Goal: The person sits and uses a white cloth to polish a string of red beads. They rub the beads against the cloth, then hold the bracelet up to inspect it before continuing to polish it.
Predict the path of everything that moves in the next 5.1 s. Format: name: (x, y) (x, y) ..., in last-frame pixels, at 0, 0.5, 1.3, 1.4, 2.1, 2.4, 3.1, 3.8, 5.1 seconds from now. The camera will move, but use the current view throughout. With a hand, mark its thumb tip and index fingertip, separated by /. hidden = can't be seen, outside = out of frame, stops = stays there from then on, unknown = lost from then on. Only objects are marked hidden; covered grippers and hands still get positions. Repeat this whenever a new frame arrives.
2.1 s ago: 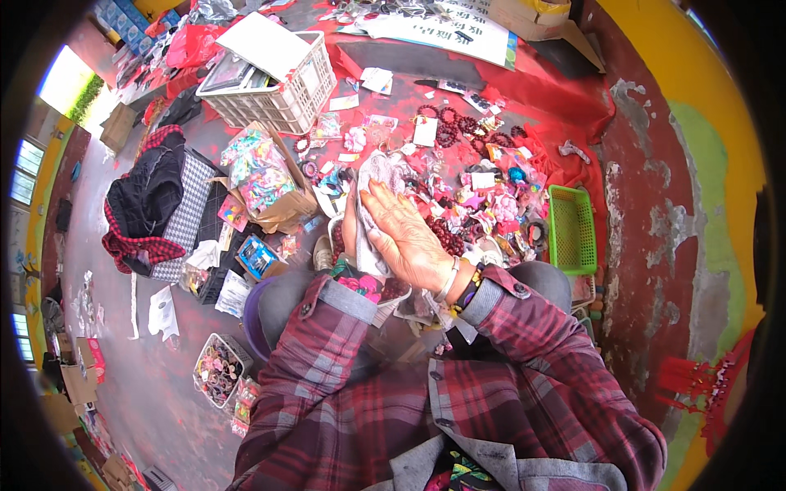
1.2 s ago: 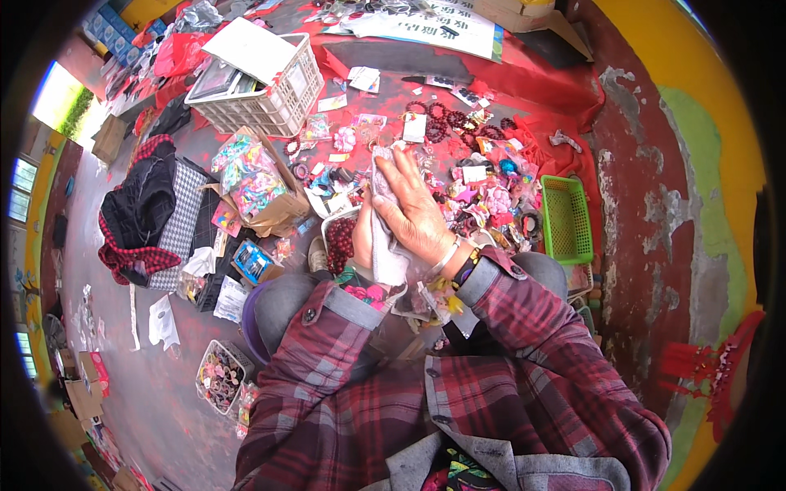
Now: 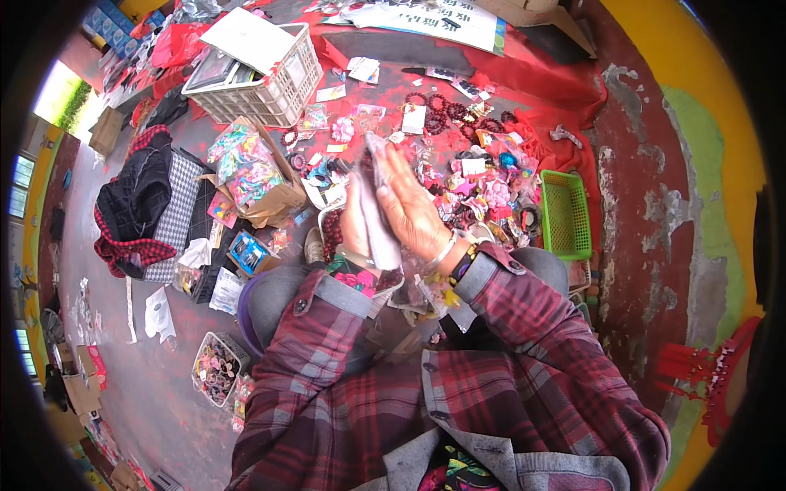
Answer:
greyish-white polishing cloth: (376, 215) (391, 198) (417, 188) (414, 189) (421, 196) (416, 191) (421, 175) (413, 198) (419, 202)
left hand: (349, 173)/(376, 149) (353, 173)/(393, 153) (391, 181)/(392, 158) (395, 185)/(398, 161) (401, 186)/(392, 159) (393, 182)/(388, 163) (348, 162)/(363, 152) (376, 167)/(389, 173) (372, 166)/(385, 169)
right hand: (379, 194)/(376, 159) (419, 156)/(401, 150) (432, 153)/(409, 131) (418, 167)/(401, 143) (421, 155)/(407, 151) (418, 158)/(407, 152) (440, 137)/(424, 131) (411, 166)/(397, 159) (424, 156)/(414, 152)

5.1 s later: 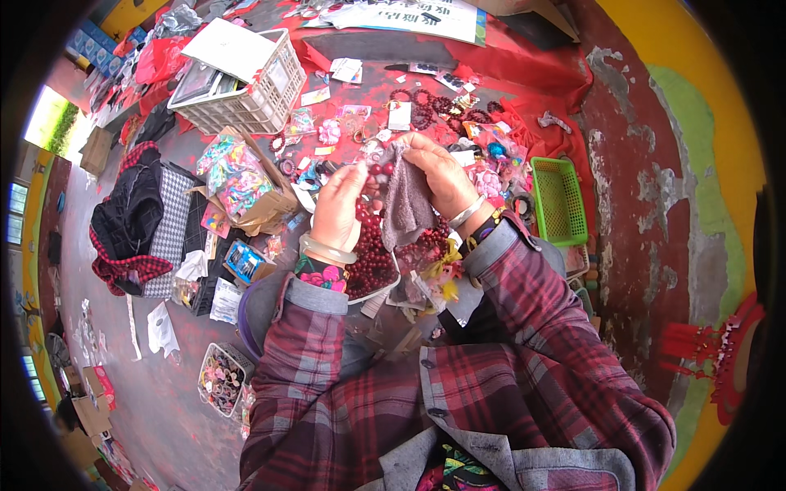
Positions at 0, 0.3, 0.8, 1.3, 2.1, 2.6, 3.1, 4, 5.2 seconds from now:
greyish-white polishing cloth: (405, 199) (401, 194) (400, 194) (407, 162) (408, 182) (413, 188) (448, 134) (425, 167) (410, 183)
red bead bracelet: (375, 182) (368, 188) (379, 190) (368, 186) (385, 183) (392, 199) (362, 188) (366, 184) (383, 194)
left hand: (355, 166)/(368, 168) (350, 164)/(364, 166) (371, 173)/(384, 181) (346, 164)/(365, 165) (372, 172)/(387, 169) (381, 179)/(396, 183) (334, 164)/(362, 169) (330, 169)/(358, 160) (364, 171)/(385, 176)
right hand: (406, 152)/(396, 150) (397, 159)/(391, 154) (397, 158)/(390, 154) (416, 138)/(406, 134) (404, 166)/(406, 159) (407, 163)/(406, 160) (504, 108)/(484, 94) (429, 145)/(407, 134) (404, 170)/(390, 169)

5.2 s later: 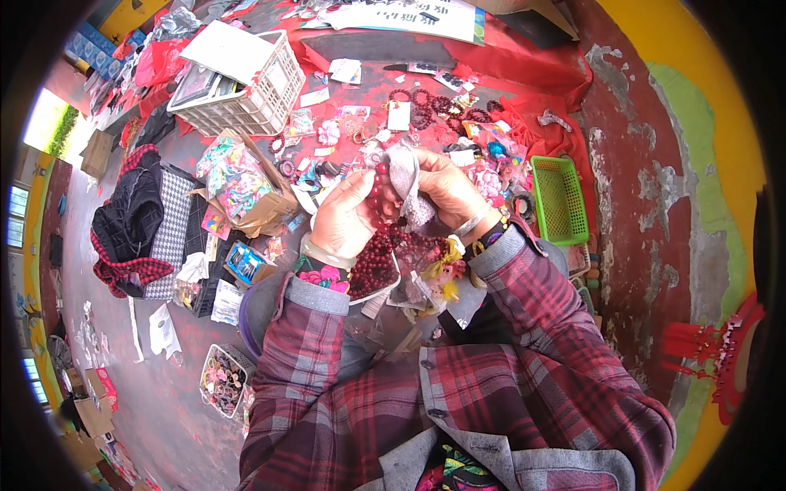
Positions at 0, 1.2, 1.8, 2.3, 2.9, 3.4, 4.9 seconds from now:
greyish-white polishing cloth: (408, 184) (417, 199) (414, 197) (418, 194) (415, 206) (402, 217) (414, 204)
left hand: (361, 172)/(383, 177) (345, 166)/(370, 174) (364, 170)/(387, 183) (327, 167)/(357, 171) (327, 168)/(353, 166) (351, 167)/(353, 164) (359, 169)/(373, 174)
right hand: (402, 171)/(388, 170) (414, 157)/(398, 161) (408, 168)/(394, 172) (425, 151)/(402, 146) (409, 166)/(386, 172) (387, 184)/(373, 189) (401, 171)/(392, 177)

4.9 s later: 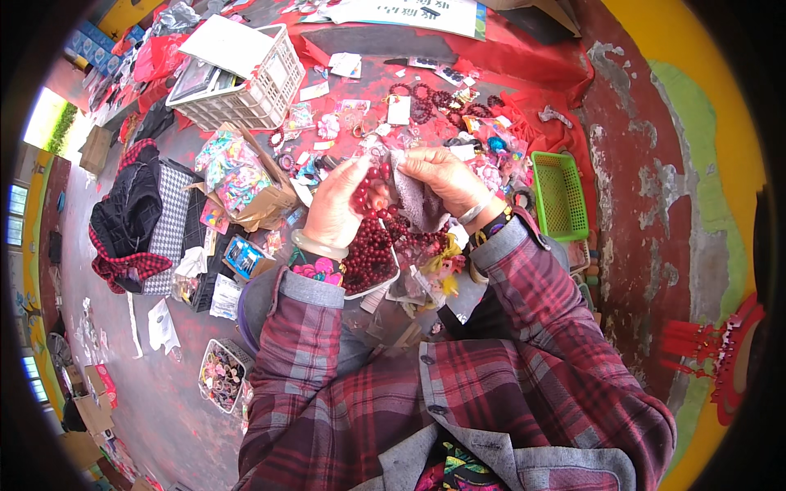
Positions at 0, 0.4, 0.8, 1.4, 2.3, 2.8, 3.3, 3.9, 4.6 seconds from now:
red bead bracelet: (373, 189) (377, 186) (388, 192) (376, 189) (375, 202) stops
left hand: (360, 161)/(374, 166) (357, 158)/(370, 163) (376, 165)/(387, 169) (362, 163)/(375, 169) (360, 177)/(379, 187) (371, 179)/(384, 188) (368, 179)/(380, 189) (378, 185)/(387, 194) (378, 186)/(385, 197)
right hand: (402, 163)/(393, 170) (417, 145)/(402, 147) (409, 169)/(399, 164) (410, 161)/(397, 160) (399, 176)/(388, 180) (399, 180)/(391, 179) (402, 174)/(392, 174) (401, 194)/(389, 185) (404, 192)/(385, 178)

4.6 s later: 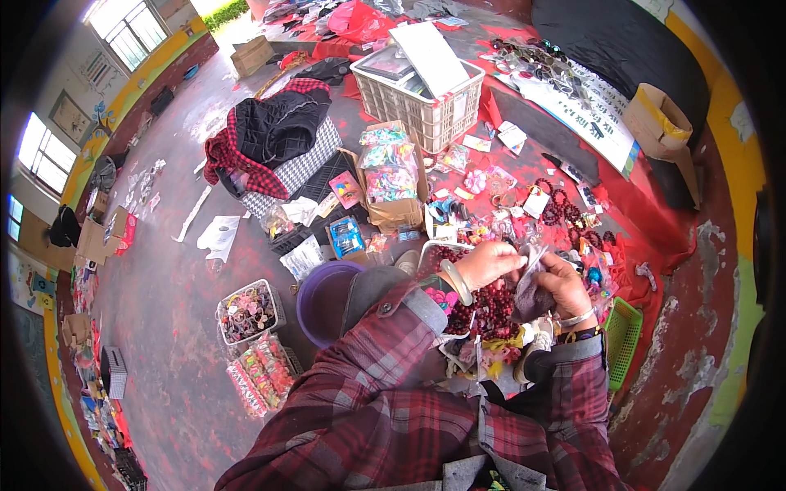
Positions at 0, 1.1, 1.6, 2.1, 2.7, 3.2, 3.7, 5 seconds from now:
greyish-white polishing cloth: (531, 286) (560, 251) (535, 244) (549, 251) (564, 271) (533, 283) (539, 282) (546, 277)
red bead bracelet: (513, 273) (501, 271) (501, 298) (500, 322) (515, 315) (509, 266) (512, 277) (515, 274)
left hand: (522, 260)/(519, 271) (515, 244)/(513, 259) (520, 270)/(515, 269) (543, 296)/(543, 294) (541, 271)/(541, 284) (501, 231)/(508, 238) (511, 249)/(516, 249) (509, 247)/(511, 244)
right hand: (537, 276)/(528, 257) (600, 242)/(578, 224) (567, 244)/(556, 236) (560, 266)/(547, 252) (532, 266)/(539, 253) (513, 269)/(516, 248) (518, 264)/(516, 251) (515, 279)/(526, 263)

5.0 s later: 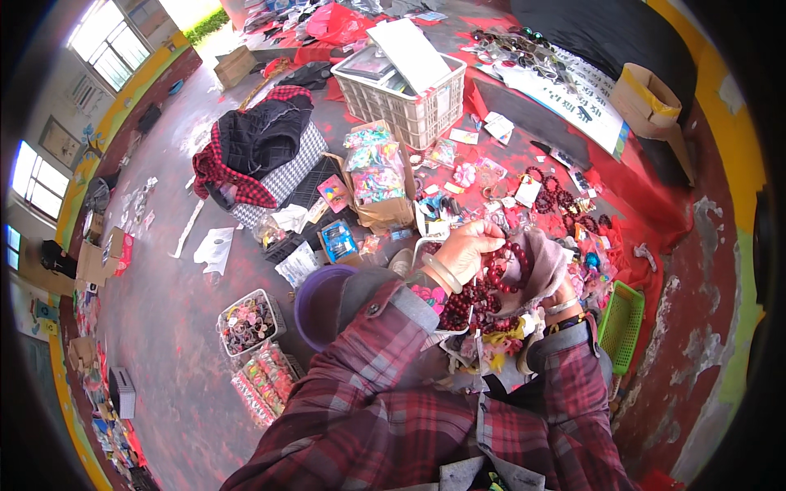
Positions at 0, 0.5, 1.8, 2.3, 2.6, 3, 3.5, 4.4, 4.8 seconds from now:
left hand: (498, 239)/(500, 236) (510, 241)/(511, 243) (499, 232)/(505, 232) (514, 246)/(510, 260) (496, 227)/(503, 237) (511, 243)/(511, 261) (509, 236)/(516, 252) (515, 249)/(515, 263) (504, 237)/(511, 248)
right hand: (508, 272)/(518, 254) (515, 259)/(526, 247) (506, 255)/(514, 250) (507, 266)/(508, 269) (507, 264)/(516, 250) (517, 254)/(516, 262) (517, 254)/(519, 255) (517, 260)/(520, 258) (517, 249)/(514, 250)

